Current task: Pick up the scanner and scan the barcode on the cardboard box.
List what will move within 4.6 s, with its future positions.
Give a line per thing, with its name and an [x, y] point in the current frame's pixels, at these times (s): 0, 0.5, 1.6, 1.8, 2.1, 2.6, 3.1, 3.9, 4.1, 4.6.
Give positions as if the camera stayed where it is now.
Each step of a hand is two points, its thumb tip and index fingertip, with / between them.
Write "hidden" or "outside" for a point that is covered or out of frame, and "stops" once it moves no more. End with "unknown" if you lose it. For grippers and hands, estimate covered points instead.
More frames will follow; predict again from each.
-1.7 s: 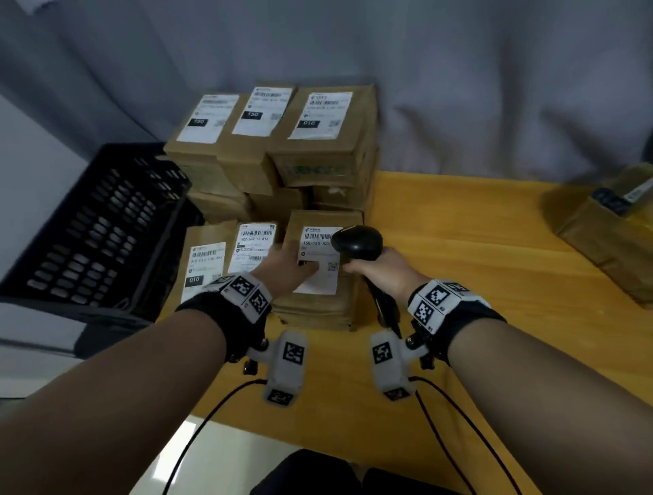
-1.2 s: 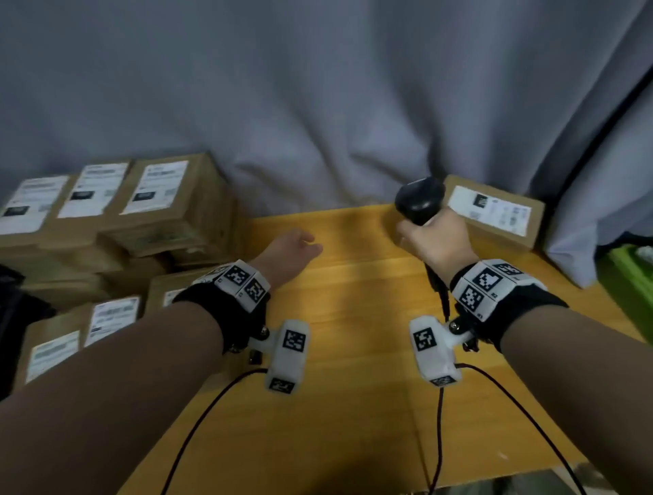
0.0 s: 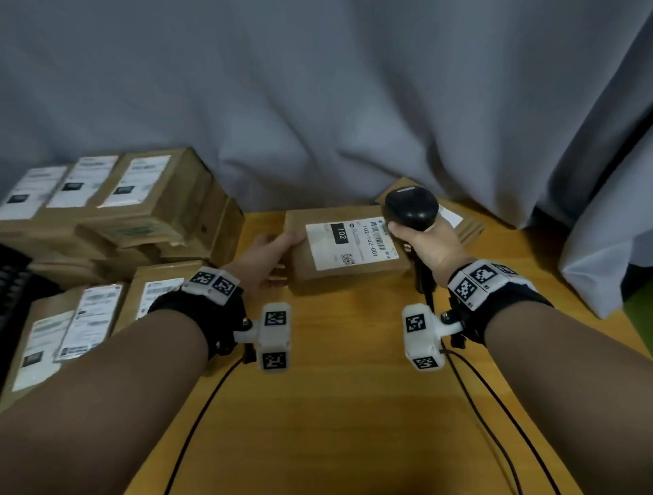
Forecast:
black handheld barcode scanner: [414, 216] [318, 200] [307, 184] [308, 182] [247, 191] [94, 238] [154, 234] [452, 206] [448, 215] [405, 245]
cardboard box labelled 102 with yellow tape: [345, 248] [271, 213] [258, 222] [271, 224] [192, 212] [53, 309] [89, 304] stops
cardboard box with blue tape: [449, 219] [449, 219] [449, 219] [449, 219] [449, 219] [449, 219] [449, 219] [449, 219] [406, 233] [357, 260]
left hand: [302, 231]/[287, 239] [248, 220]/[237, 227] [248, 240]/[236, 230] [240, 229]/[243, 238] [123, 225]/[142, 225] outside/[3, 321] [45, 264]/[27, 250] [372, 212]/[352, 204] [387, 225]/[367, 227] [359, 249]/[350, 266]
right hand: [388, 224]/[398, 214] [292, 226]/[306, 198] [288, 215]/[291, 216] [279, 202]/[285, 206] [226, 213]/[229, 208] [79, 266]/[99, 265] [146, 254]/[147, 257] [435, 228]/[443, 216] [428, 227]/[444, 216] [386, 257]/[391, 264]

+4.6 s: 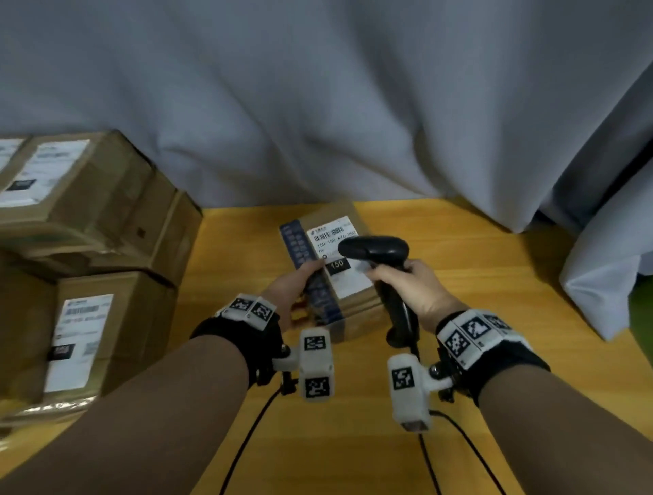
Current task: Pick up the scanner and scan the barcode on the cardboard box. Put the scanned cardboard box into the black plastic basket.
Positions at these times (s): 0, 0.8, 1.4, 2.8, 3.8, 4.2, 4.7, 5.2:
black handheld barcode scanner: [385, 258] [257, 127] [93, 45] [341, 317] hidden hidden hidden hidden
cardboard box with blue tape: [333, 267] [236, 202] [202, 191] [229, 318] outside outside outside outside
left hand: [331, 260]/[322, 279] [196, 210]/[197, 228] [157, 218]/[164, 216] [183, 331]/[169, 308] outside outside outside outside
right hand: [361, 273]/[369, 280] [249, 162]/[257, 170] [162, 133]/[193, 143] [342, 313]/[360, 314] outside outside outside outside

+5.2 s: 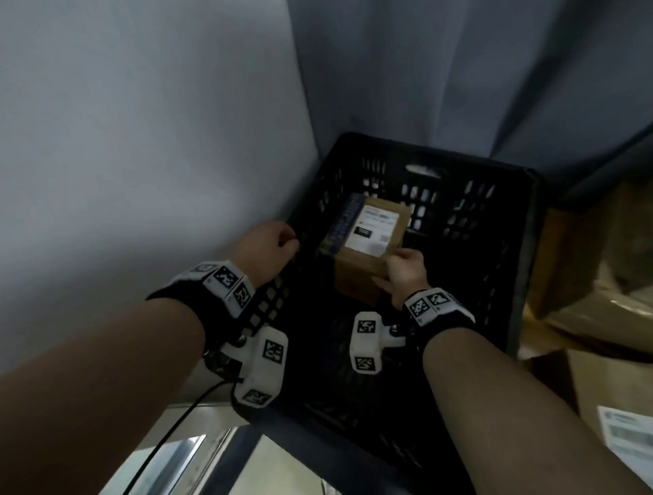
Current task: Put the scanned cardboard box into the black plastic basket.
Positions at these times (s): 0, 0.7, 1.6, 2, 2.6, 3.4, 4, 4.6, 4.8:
cardboard box labelled 102 with yellow tape: hidden hidden outside outside [445, 237] [426, 238] [427, 252] [431, 257] [431, 257]
cardboard box with blue tape: [367, 243] [368, 237] [368, 237] [368, 237] [368, 237] [368, 232] [372, 235] [377, 232] [377, 232]
left hand: [296, 240]/[293, 237] [338, 217]/[337, 213] outside outside [351, 271]/[337, 263] [351, 271]/[356, 244] [359, 270]/[358, 252] [434, 256]/[422, 233] [552, 292]/[528, 264]
right hand: [376, 257]/[387, 248] [417, 236]/[407, 241] outside outside [431, 239]/[485, 223] [451, 236]/[470, 236] [420, 276]/[425, 275] [548, 250]/[542, 259] outside

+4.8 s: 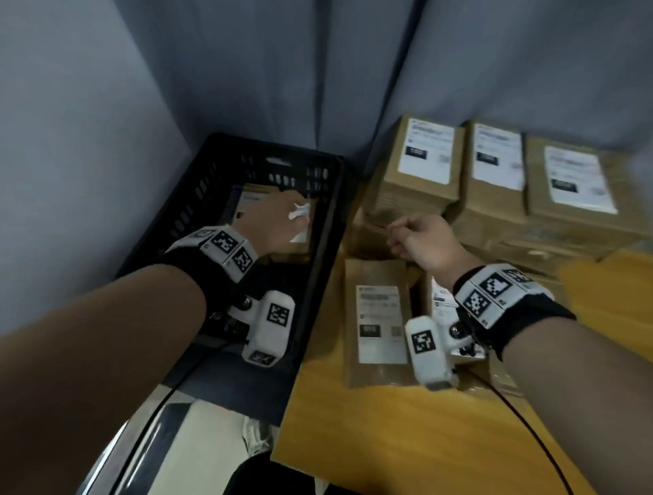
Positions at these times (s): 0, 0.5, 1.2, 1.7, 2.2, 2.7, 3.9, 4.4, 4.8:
wide cardboard box labelled 150: [568, 361] [568, 361] [518, 342] [560, 335] [589, 348] [314, 231] [199, 278] [202, 273] [202, 273]
left hand: [306, 215]/[303, 205] [386, 272]/[381, 259] [460, 329]/[459, 284] [464, 310]/[453, 290] [454, 252]/[441, 257] [255, 193]/[286, 223] [174, 236]/[177, 237] [226, 211]/[228, 212] [362, 175]/[356, 177]
right hand: [395, 229]/[385, 231] [484, 312]/[548, 293] [552, 329]/[526, 350] [569, 324]/[542, 325] [630, 319]/[573, 327] [354, 219]/[343, 231] [219, 267]/[222, 276] [276, 222]/[272, 226] [456, 177]/[445, 184]

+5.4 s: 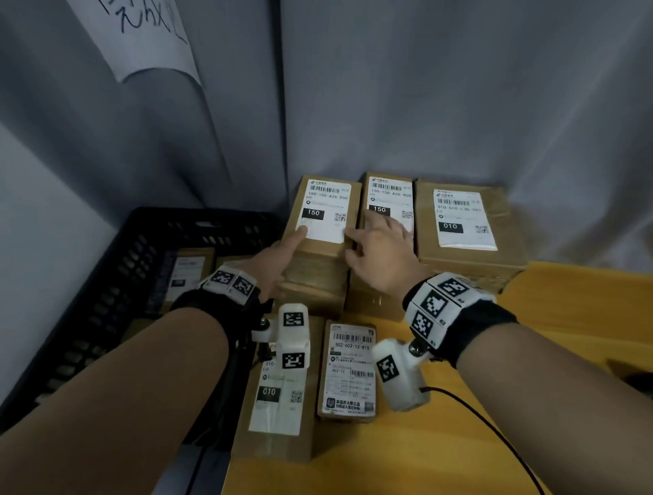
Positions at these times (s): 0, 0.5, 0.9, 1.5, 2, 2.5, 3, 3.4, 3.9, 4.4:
cardboard box labelled 150: [321, 227] [311, 235] [282, 225] [160, 331] [195, 350] [206, 348] stops
large cardboard box labelled 010 with green print: [467, 233] [467, 233] [467, 233] [467, 233] [467, 233] [467, 233] [467, 233] [467, 233] [471, 233] [489, 217]
left hand: [307, 227]/[304, 250] [281, 229]/[280, 238] [244, 239]/[243, 233] [108, 350]/[121, 331] [149, 349]/[156, 352] [139, 347]/[139, 352] [148, 285]/[156, 282] [260, 226]/[267, 218] [357, 253]/[349, 241] [377, 253]/[361, 246]
right hand: [346, 247]/[343, 229] [337, 249]/[344, 234] [284, 236]/[305, 234] [160, 335]/[165, 331] [194, 354]/[197, 356] [208, 346]/[226, 339] [196, 273]/[203, 261] [342, 221]/[332, 219] [485, 248]/[529, 253] [525, 228]/[565, 233]

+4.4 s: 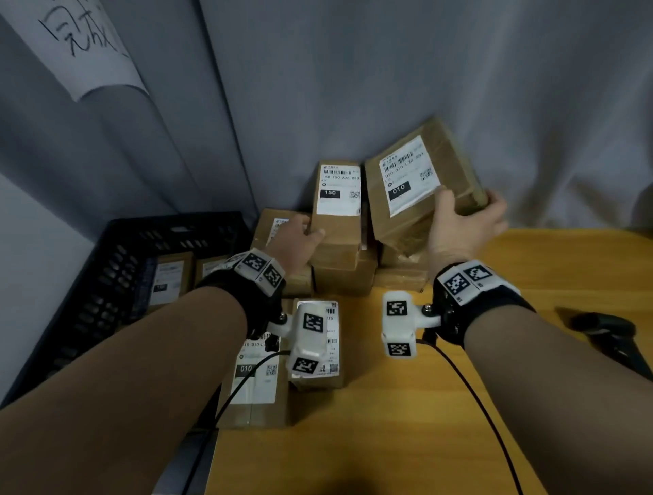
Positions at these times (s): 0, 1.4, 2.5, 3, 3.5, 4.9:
large cardboard box labelled 010 with green print: [420, 186] [138, 274] stops
cardboard box labelled 122: [403, 259] [403, 259] [403, 259] [403, 259] [400, 221] [405, 181]
left hand: [326, 228]/[315, 226] [45, 309]/[47, 307] [113, 267]/[116, 265] [249, 235]/[251, 233] [296, 243]/[298, 247] [295, 217]/[294, 232]
right hand: [442, 189]/[481, 190] [146, 271]/[178, 276] [179, 263]/[165, 267] [349, 206]/[340, 198] [397, 235]/[415, 248] [411, 207]/[437, 210]

